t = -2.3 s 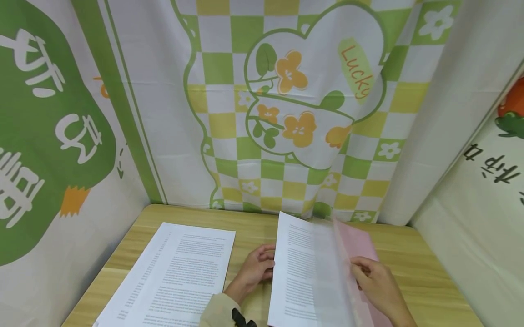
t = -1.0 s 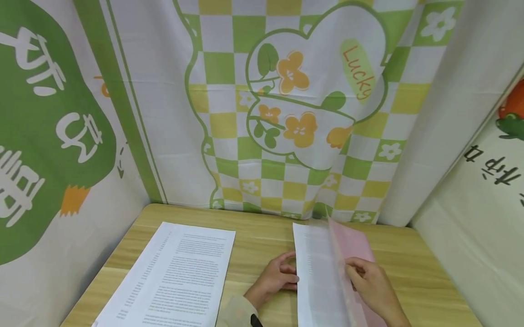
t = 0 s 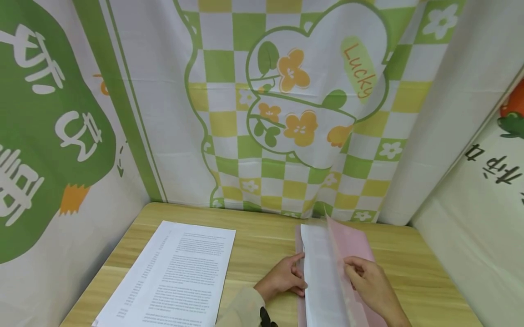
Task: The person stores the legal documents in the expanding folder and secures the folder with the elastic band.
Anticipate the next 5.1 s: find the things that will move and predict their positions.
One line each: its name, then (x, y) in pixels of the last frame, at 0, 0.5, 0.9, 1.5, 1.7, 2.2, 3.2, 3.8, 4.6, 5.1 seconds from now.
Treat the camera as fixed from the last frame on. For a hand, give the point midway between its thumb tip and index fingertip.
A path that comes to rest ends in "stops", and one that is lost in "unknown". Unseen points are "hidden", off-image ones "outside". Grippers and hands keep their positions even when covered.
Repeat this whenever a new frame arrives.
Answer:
left hand: (308, 268) (308, 267) (310, 268) (308, 268) (305, 267) (287, 261) (209, 260) (179, 256) (172, 267) (169, 261)

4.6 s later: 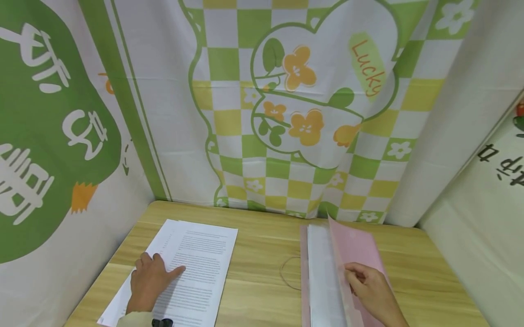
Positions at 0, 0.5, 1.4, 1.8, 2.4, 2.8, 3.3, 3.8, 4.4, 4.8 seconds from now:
printed white document: (190, 276) (189, 276) (196, 277) (198, 275) (200, 269) (200, 271) (202, 270) (207, 272) (220, 275) (222, 272)
left hand: (176, 266) (173, 260) (167, 258) (168, 258) (169, 256) (170, 259) (171, 257) (178, 252) (191, 262) (193, 263)

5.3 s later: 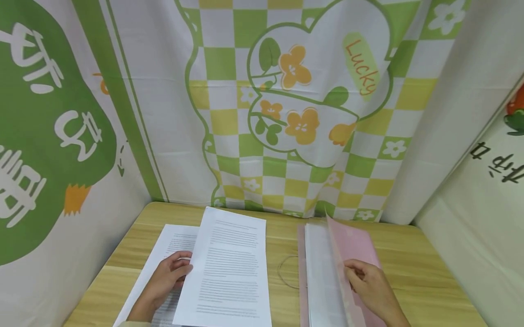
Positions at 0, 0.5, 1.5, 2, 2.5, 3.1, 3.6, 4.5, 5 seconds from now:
printed white document: (228, 267) (249, 271) (262, 269) (266, 270) (269, 269) (264, 269) (269, 272) (275, 265) (279, 266)
left hand: (198, 258) (219, 259) (234, 257) (237, 258) (240, 255) (235, 253) (243, 255) (249, 240) (251, 243)

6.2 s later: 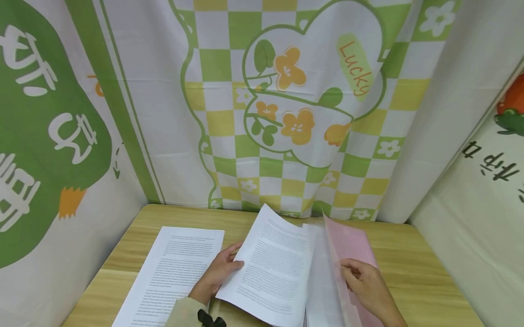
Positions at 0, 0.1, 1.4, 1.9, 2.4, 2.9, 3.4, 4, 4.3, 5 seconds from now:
printed white document: (273, 265) (272, 265) (287, 265) (290, 266) (294, 265) (301, 270) (309, 273) (315, 275) (318, 275) (322, 276)
left hand: (248, 250) (247, 249) (260, 250) (261, 254) (264, 252) (271, 257) (280, 259) (288, 261) (292, 263) (302, 265)

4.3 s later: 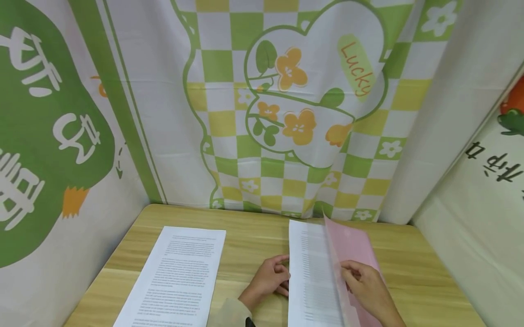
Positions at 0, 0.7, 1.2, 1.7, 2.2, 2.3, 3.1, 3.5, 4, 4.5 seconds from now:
left hand: (294, 264) (303, 266) (308, 269) (309, 269) (311, 270) (310, 271) (285, 267) (231, 264) (177, 266) (163, 283)
right hand: (340, 265) (341, 266) (340, 266) (339, 266) (340, 266) (339, 266) (336, 268) (333, 269) stops

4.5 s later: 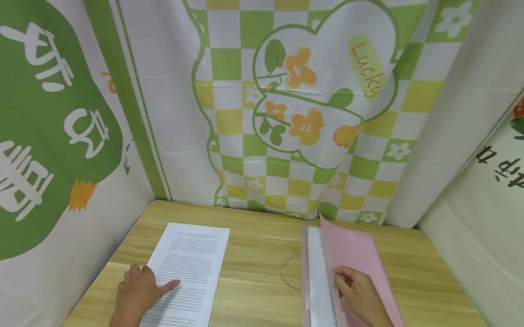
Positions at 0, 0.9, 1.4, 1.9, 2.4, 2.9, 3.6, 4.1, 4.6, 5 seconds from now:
printed white document: (181, 274) (184, 275) (186, 275) (187, 275) (195, 274) (209, 272) (233, 266) (255, 267) (266, 265) (276, 268)
left hand: (167, 279) (171, 283) (166, 272) (162, 266) (166, 264) (181, 263) (205, 257) (227, 256) (237, 254) (247, 256)

